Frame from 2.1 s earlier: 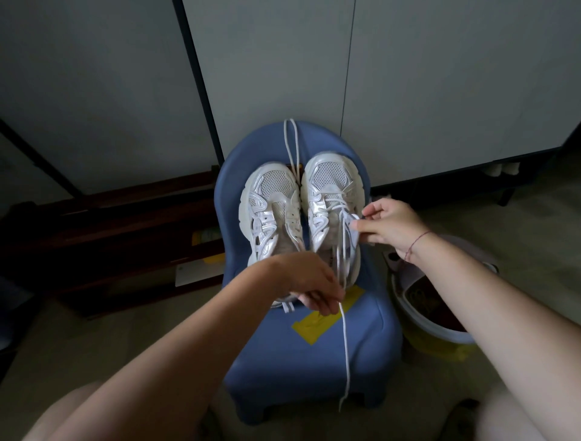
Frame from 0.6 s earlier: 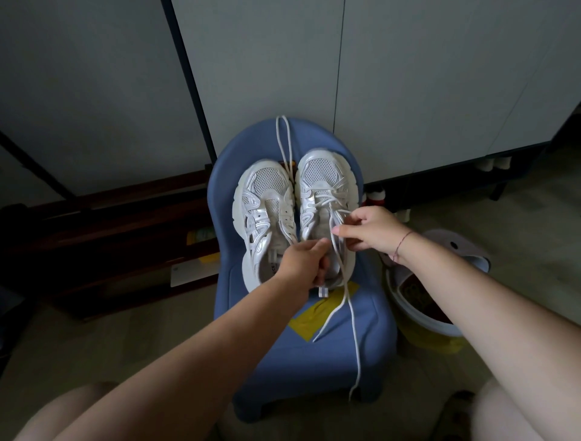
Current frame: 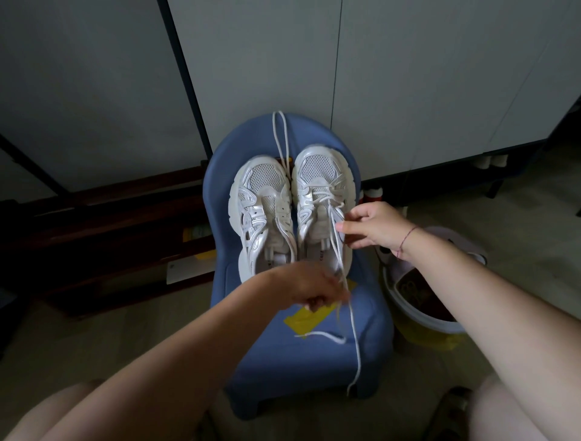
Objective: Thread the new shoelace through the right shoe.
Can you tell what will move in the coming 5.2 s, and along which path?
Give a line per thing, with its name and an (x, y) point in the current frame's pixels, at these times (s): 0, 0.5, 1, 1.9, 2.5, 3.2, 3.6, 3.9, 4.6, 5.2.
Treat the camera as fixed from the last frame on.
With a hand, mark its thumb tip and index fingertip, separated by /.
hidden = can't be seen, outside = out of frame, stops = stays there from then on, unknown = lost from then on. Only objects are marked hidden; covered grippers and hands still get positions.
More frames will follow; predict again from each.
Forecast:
white shoelace: (338, 250) (335, 249) (332, 231) (333, 230) (326, 201) (322, 208) (321, 200) (321, 199) (318, 189) (317, 190)
left hand: (346, 294)/(347, 298) (333, 240)/(337, 254) (344, 237)/(343, 248) (335, 242)/(339, 245) (307, 192)/(315, 211) (300, 188)/(304, 210) (299, 196)/(311, 207) (303, 198)/(305, 208) (299, 199)/(295, 196) (306, 200)/(299, 199)
right hand: (334, 226)/(336, 225) (334, 225)/(336, 225) (334, 227)/(338, 229) (337, 239)/(338, 234) (314, 209)/(301, 194) (309, 189)/(309, 195) (321, 190)/(310, 170) (320, 179)/(313, 185) (315, 214)/(299, 210) (313, 214)/(299, 205)

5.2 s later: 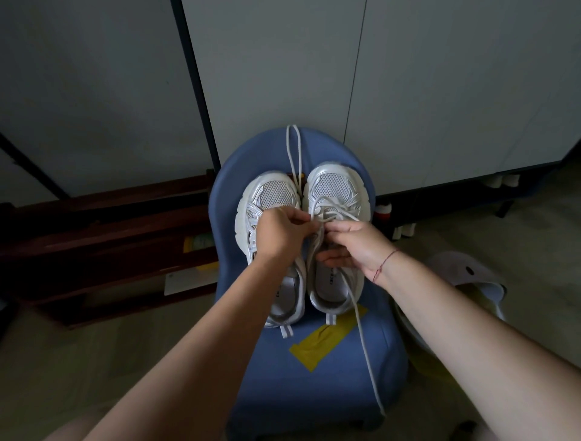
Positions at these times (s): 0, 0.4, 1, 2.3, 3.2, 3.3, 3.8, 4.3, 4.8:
white shoelace: (331, 210) (332, 210) (332, 220) (319, 246) (329, 255) (355, 272) (340, 203) (348, 222) (337, 220)
left hand: (320, 221)/(311, 219) (315, 218)/(314, 219) (311, 231)/(310, 230) (308, 229)/(310, 230) (327, 214)/(326, 204) (356, 206)/(358, 215) (299, 200)/(299, 214) (338, 207)/(333, 229) (324, 219)/(326, 232)
right hand: (326, 236)/(312, 226) (322, 238)/(313, 231) (328, 268)/(320, 274) (323, 266)/(330, 278) (322, 265)/(323, 277) (340, 237)/(339, 250) (404, 200)/(398, 218) (381, 212)/(372, 230) (350, 221)/(336, 238)

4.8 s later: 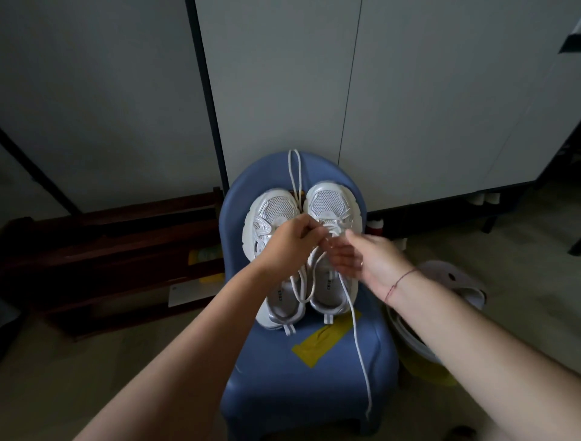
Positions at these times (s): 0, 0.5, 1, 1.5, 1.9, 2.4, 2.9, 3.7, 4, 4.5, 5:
left hand: (322, 228)/(323, 239) (313, 232)/(313, 239) (314, 233)/(318, 239) (312, 234)/(312, 229) (315, 230)/(316, 227) (319, 234)/(320, 231) (322, 234)/(322, 232) (315, 229)/(315, 243) (320, 235)/(342, 257) (321, 238)/(339, 245) (328, 238)/(336, 248)
right hand: (343, 230)/(332, 244) (328, 263)/(326, 261) (333, 244)/(317, 242) (339, 244)/(327, 247) (338, 245)/(327, 248) (337, 245)/(326, 248) (336, 246)/(325, 247) (336, 248)/(318, 256) (349, 255)/(347, 276) (337, 240)/(336, 232) (389, 221)/(384, 221)

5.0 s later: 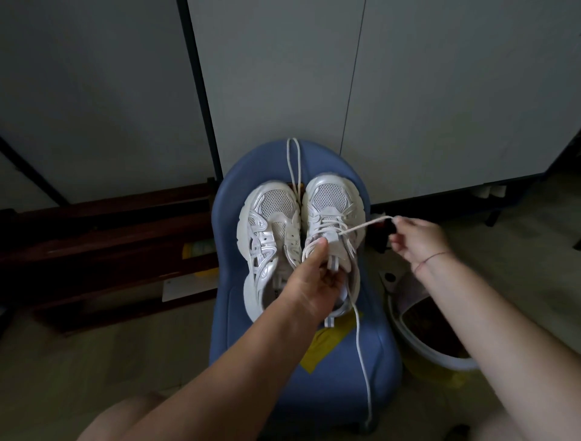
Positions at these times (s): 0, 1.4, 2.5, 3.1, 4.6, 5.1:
left hand: (330, 237)/(339, 248) (332, 244)/(339, 250) (332, 246)/(343, 252) (361, 261)/(363, 268) (346, 257)/(358, 268) (331, 238)/(341, 252)
right hand: (395, 218)/(390, 217) (416, 216)/(410, 220) (342, 238)/(339, 236) (364, 237)/(361, 245) (369, 225)/(363, 207) (407, 215)/(399, 219)

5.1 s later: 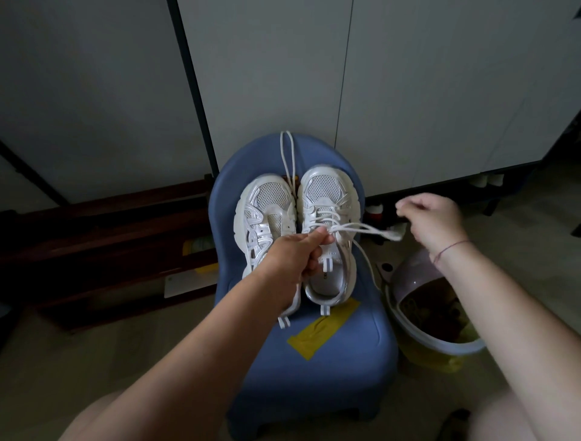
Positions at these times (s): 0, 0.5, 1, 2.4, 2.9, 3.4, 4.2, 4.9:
white shoelace: (342, 227) (339, 229) (333, 227) stops
left hand: (325, 227)/(334, 241) (325, 232)/(337, 243) (322, 238)/(329, 264) (326, 230)/(332, 240) (328, 232)/(331, 243) (316, 233)/(329, 254) (316, 223)/(312, 220) (316, 225)/(315, 221)
right hand: (399, 203)/(392, 208) (358, 225)/(358, 227) (341, 231)/(341, 233) (340, 224)/(335, 223) (336, 225)/(339, 225) (335, 234)/(341, 259) (325, 243)/(317, 248) (326, 243)/(319, 250)

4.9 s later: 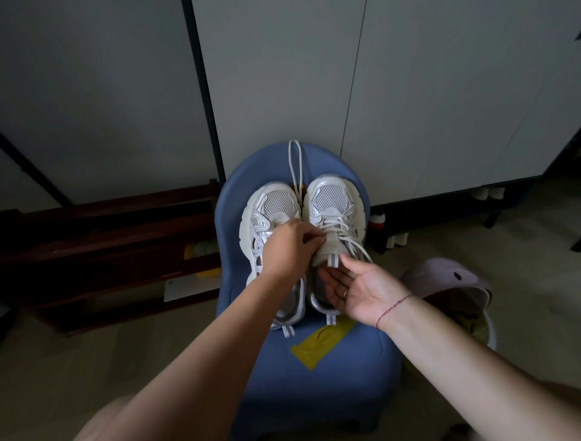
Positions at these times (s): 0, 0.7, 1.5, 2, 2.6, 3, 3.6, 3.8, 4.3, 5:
white shoelace: (338, 233) (338, 235) (330, 230) (319, 234) (337, 228) (344, 236) (345, 235) (348, 234) (348, 230) (342, 233)
left hand: (322, 234)/(322, 230) (306, 216)/(303, 205) (316, 238)/(316, 224) (260, 210)/(260, 216) (330, 226)/(329, 242) (353, 246)/(351, 261) (351, 247)/(359, 264) (349, 249)/(360, 266) (346, 249)/(358, 264) (342, 254)/(351, 268)
right hand: (332, 253)/(326, 259) (333, 253)/(326, 259) (332, 252)/(328, 260) (332, 258)/(325, 268) (348, 256)/(350, 246) (355, 250)/(352, 254) (355, 238)/(345, 244) (393, 215)/(382, 216) (380, 220)/(372, 225) (353, 237)/(351, 238)

